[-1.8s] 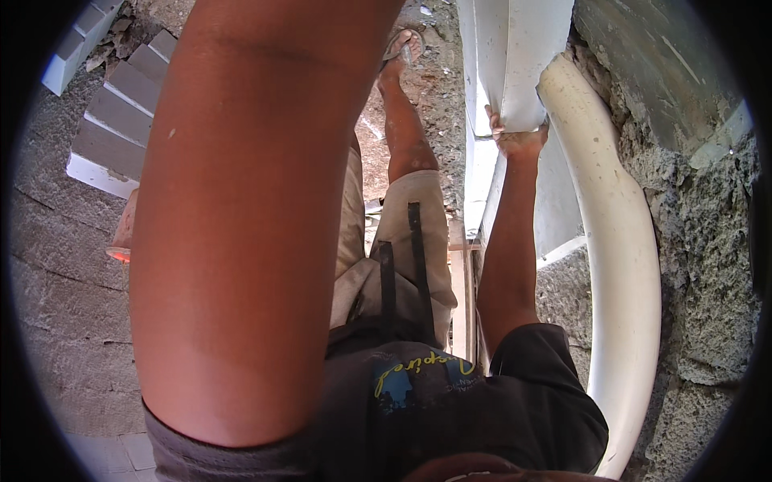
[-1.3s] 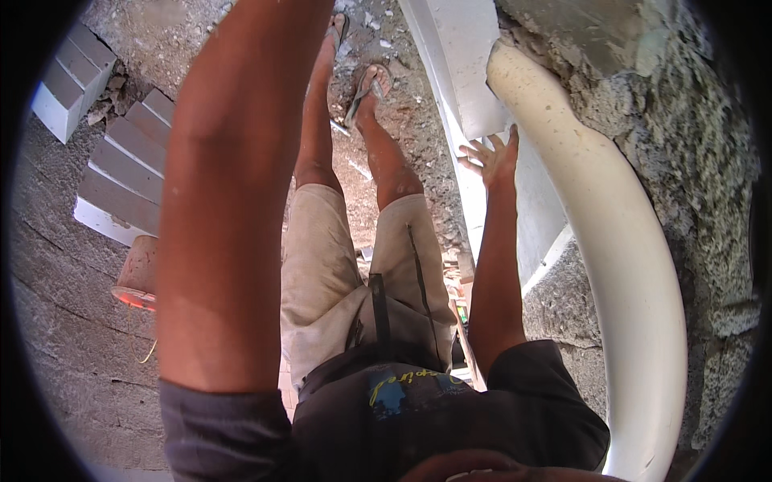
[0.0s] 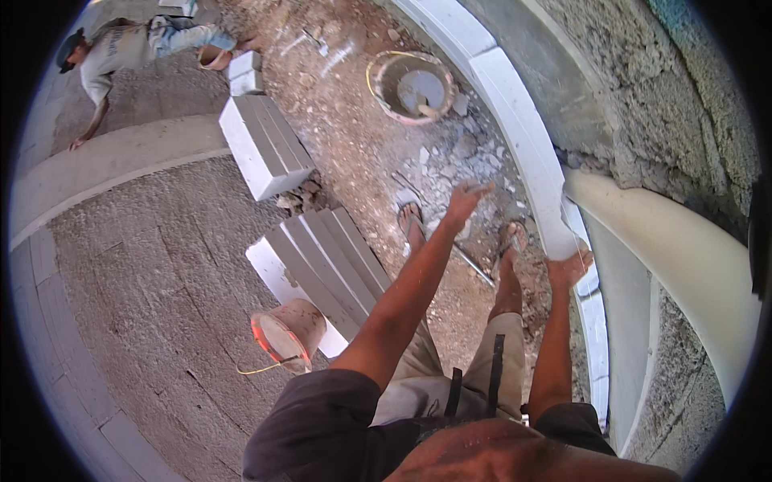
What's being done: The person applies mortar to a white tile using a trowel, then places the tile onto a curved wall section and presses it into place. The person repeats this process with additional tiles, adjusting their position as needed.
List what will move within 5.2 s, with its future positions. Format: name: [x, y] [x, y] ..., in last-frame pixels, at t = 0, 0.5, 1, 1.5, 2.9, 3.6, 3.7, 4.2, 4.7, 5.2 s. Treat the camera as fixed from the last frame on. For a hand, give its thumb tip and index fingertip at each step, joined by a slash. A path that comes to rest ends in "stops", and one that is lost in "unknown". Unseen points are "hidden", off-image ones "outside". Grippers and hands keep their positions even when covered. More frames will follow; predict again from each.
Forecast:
notched white block: [525, 151] [528, 158] [517, 175] [475, 229] [443, 225] [397, 168] stops
mortar bucket with yellow handle: [413, 87] [413, 87] [413, 87] [413, 87] [413, 87] [413, 87] [413, 87] [422, 94] [428, 107] [426, 107]
wooden-handled trowel: [425, 107] [425, 107] [425, 107] [425, 107] [425, 107] [425, 107] [425, 107] [434, 115] [467, 103] [446, 131]
left hand: [489, 188]/[471, 180] [544, 148]/[483, 124] [534, 161]/[478, 156] [494, 211]/[442, 218] [453, 201]/[411, 211] [390, 148]/[359, 173] [380, 132]/[349, 153] [401, 95]/[395, 85] [416, 104]/[413, 93] [415, 95]/[410, 91]
right hand: [546, 258]/[581, 244] [529, 261]/[563, 250] [527, 280]/[563, 273] [505, 321]/[538, 311] [477, 299]/[504, 283] [444, 181]/[458, 164] [439, 142]/[451, 131] [434, 115]/[446, 110] [480, 117]/[487, 114] [446, 125]/[448, 133]

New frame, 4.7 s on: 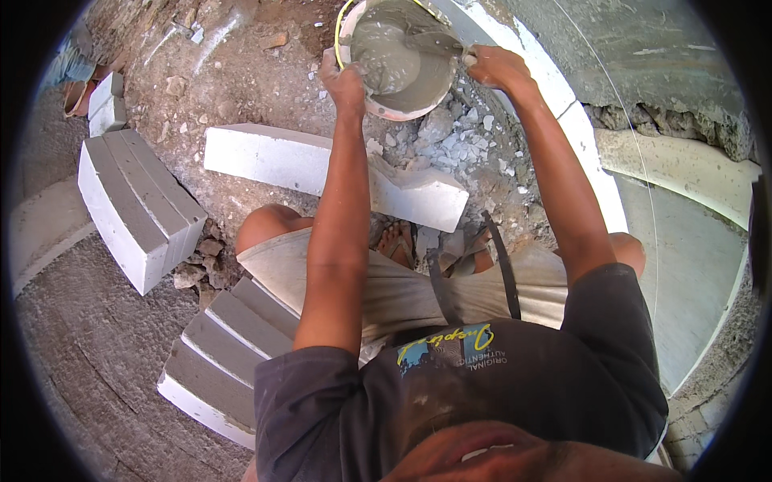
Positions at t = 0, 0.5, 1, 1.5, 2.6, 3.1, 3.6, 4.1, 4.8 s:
mortar bucket with yellow handle: [396, 55] [391, 56] [386, 47] [377, 46] [379, 54] [391, 52] [383, 51] [379, 46] [376, 68]
wooden-handled trowel: [449, 51] [421, 99] [489, 72] [561, 80] [473, 68] [416, 91] [458, 83] [619, 209] [624, 225]
left hand: [357, 65]/[350, 47] [355, 49]/[345, 44] [339, 44]/[325, 34] [324, 48]/[310, 35] [321, 35]/[319, 26] [341, 38]/[341, 23] [306, 34]/[310, 29] [294, 40]/[293, 22] [261, 43]/[265, 34]
right hand: [467, 72]/[474, 67] [416, 90]/[415, 106] [511, 91]/[506, 97] [570, 117]/[578, 101] [498, 100]/[502, 86] [421, 96]/[422, 98] [488, 107]/[480, 109] [621, 243]/[631, 232] [618, 255]/[625, 245]

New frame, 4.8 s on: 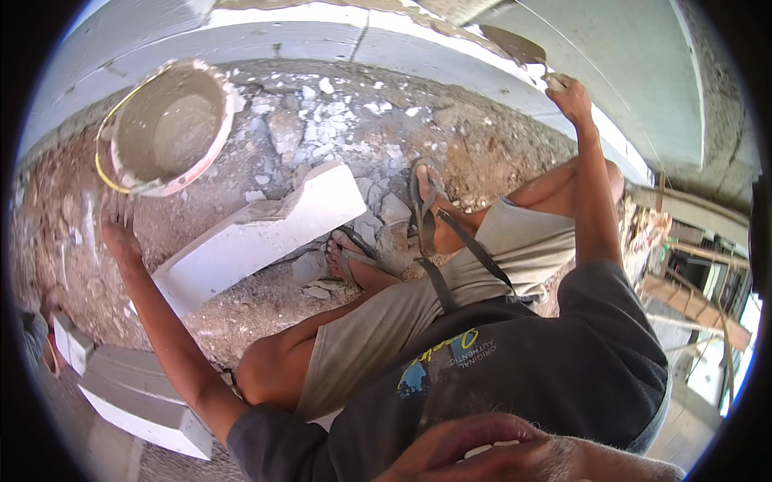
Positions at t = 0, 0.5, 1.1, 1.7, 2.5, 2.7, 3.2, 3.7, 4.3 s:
notched white block: [253, 241] [245, 238] [245, 274] [281, 267] [332, 122] [345, 126] [337, 134] [332, 133] [326, 122]
wooden-handled trowel: [531, 58] [233, 48] [223, 111] [237, 81] outside [325, 17] outside [514, 34] [485, 40]
left hand: [109, 207]/[109, 196] [141, 296]/[149, 310] [143, 323]/[149, 349] [227, 374]/[154, 422] [446, 31]/[238, 249] [492, 56]/[274, 239] [493, 115]/[254, 280] [488, 137]/[250, 309] [462, 106]/[211, 290]
right hand: [551, 89]/[550, 75] [263, 63]/[253, 46] [221, 117]/[230, 106] [228, 71]/[240, 78] unknown

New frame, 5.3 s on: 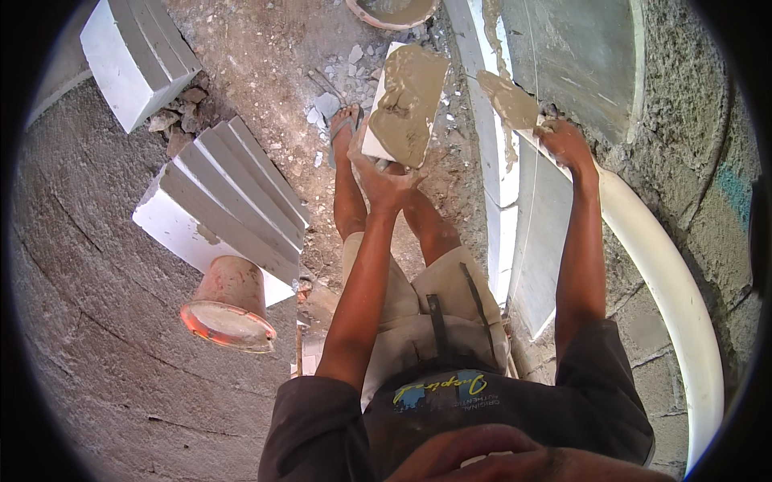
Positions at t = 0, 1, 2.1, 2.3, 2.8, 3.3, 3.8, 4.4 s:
notched white block: [404, 106] [339, 110] [496, 108] [504, 102] [520, 90] [521, 88] [527, 124] [519, 115]
wooden-handled trowel: [519, 111] [406, 7] stops
left hand: [429, 155]/[364, 126] [358, 138]/[304, 137] [490, 18]/[471, 20] [504, 8]/[486, 2] [530, 6]/outside [526, 6]/outside [508, 32]/[476, 19] [511, 40]/[483, 25]
right hand: [527, 127]/[532, 126] [395, 133]/[379, 125] [519, 178]/[510, 173] [523, 169]/[513, 164] [528, 156]/[518, 148] [530, 151]/[512, 149] [533, 180]/[526, 179] [526, 184]/[516, 182]

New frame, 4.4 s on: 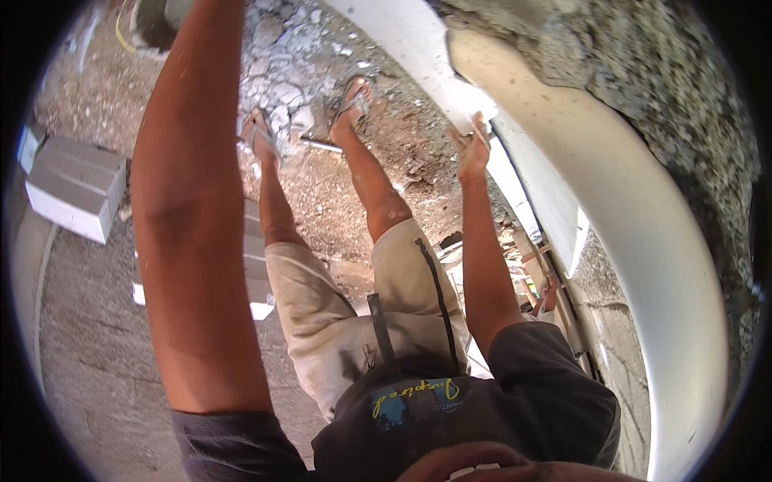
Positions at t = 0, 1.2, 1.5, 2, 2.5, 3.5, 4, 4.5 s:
notched white block: [404, 36] [436, 78] [428, 51] [441, 77] [432, 69] outside stops
right hand: [478, 117]/[471, 115] [481, 103]/[477, 111] [480, 102]/[479, 109] [481, 103]/[473, 110] [483, 106]/[471, 114] [369, 30]/outside [377, 25]/outside [380, 26]/outside

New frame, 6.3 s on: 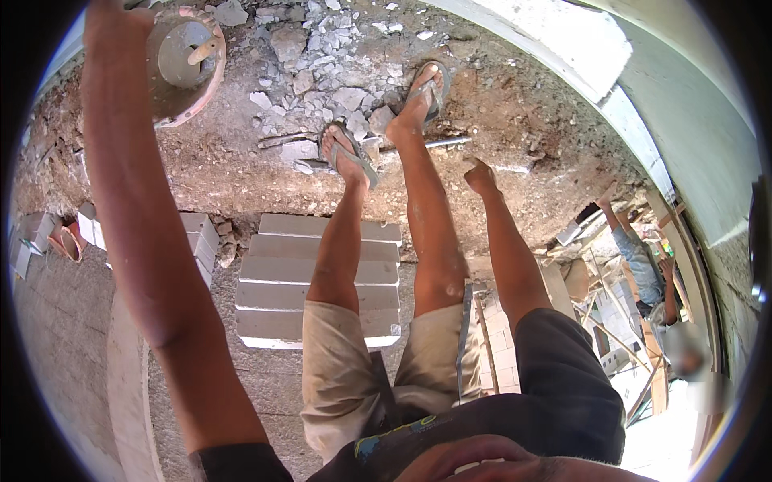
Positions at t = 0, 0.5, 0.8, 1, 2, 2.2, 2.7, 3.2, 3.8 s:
metal-handled hatchet: [432, 143] [389, 163] [469, 219] [527, 209] outside [534, 23] [571, 199] [582, 136] [573, 132]
right hand: [466, 173]/[465, 151] [429, 177]/[433, 172] [470, 242]/[471, 246] [513, 248]/[513, 248] outside/[423, 20] [476, 144]/[480, 163] [569, 194]/[547, 193] [580, 127]/[567, 135] [573, 124]/[559, 125]

